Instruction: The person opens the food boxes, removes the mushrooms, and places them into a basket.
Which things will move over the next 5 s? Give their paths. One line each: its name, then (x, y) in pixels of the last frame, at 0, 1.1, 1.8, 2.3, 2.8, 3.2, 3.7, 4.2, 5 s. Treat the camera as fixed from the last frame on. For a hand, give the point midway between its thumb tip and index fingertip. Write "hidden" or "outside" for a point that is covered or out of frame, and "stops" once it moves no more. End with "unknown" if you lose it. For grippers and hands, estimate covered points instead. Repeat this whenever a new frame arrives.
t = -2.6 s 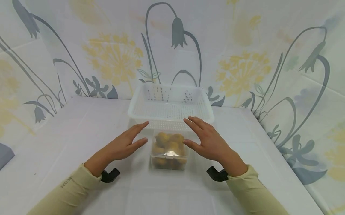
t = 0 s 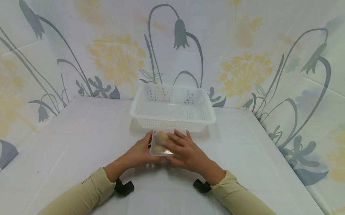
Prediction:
left hand: (163, 143) (163, 144) (161, 142) (162, 141) (162, 140) (165, 140) (165, 140) (162, 139) (155, 143)
right hand: (168, 151) (169, 151) (168, 150) (168, 148) (168, 147) (168, 146) (168, 144) (171, 129) (183, 106)

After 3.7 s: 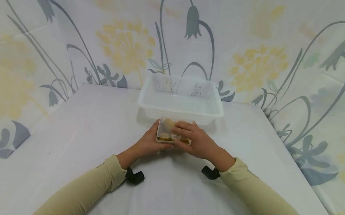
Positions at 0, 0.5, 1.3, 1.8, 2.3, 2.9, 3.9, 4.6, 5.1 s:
clear plastic food box with hinged lid: (173, 136) (174, 137) (169, 140) (166, 144) (165, 144) (162, 144) stops
yellow mushroom: hidden (179, 139) (179, 139) (179, 139) (179, 139) (179, 139) (177, 143) (195, 118) (209, 105)
left hand: (172, 133) (169, 131) (162, 135) (156, 139) stops
right hand: (175, 136) (179, 122) (192, 99) (188, 99) (189, 101) (183, 115) (169, 143) (192, 115) (209, 101)

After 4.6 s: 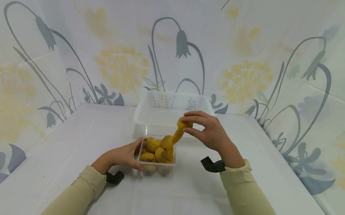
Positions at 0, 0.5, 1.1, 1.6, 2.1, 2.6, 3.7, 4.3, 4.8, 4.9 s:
yellow mushroom: (181, 128) (196, 116) (196, 116) (196, 121) (176, 116) stops
right hand: (184, 126) (200, 113) (202, 113) (203, 118) (202, 119) (195, 120) (169, 136) (166, 142) (169, 142) (170, 141)

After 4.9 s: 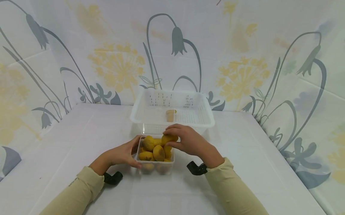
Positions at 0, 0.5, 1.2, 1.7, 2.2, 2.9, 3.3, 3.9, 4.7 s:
yellow mushroom: (169, 140) (171, 137) (181, 126) (187, 120) (191, 117) (194, 117) (194, 118) (194, 120) (192, 123)
right hand: (167, 140) (171, 135) (183, 124) (191, 117) (196, 115) (199, 115) (199, 116) (199, 118) (197, 120)

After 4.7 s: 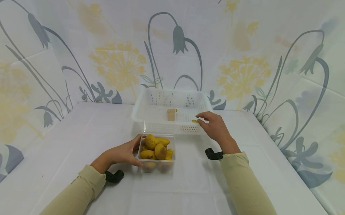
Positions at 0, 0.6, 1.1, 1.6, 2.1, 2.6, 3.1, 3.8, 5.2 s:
yellow mushroom: (160, 152) (160, 152) (160, 152) (160, 152) (160, 152) (160, 152) (161, 151) (163, 149) (183, 123)
right hand: (199, 119) (188, 123) (177, 130) (168, 139) (161, 147) (158, 152) (159, 153) (163, 147) (189, 120)

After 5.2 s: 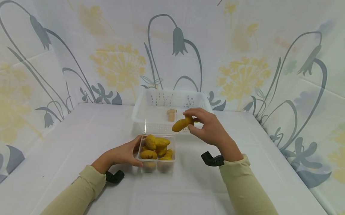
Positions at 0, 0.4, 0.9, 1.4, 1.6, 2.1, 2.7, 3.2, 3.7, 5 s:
yellow mushroom: (183, 124) (189, 118) (193, 116) (194, 117) stops
right hand: (188, 120) (195, 115) (198, 112) (199, 114) (199, 115) (198, 116) (197, 117) (189, 119) (177, 125) (161, 140)

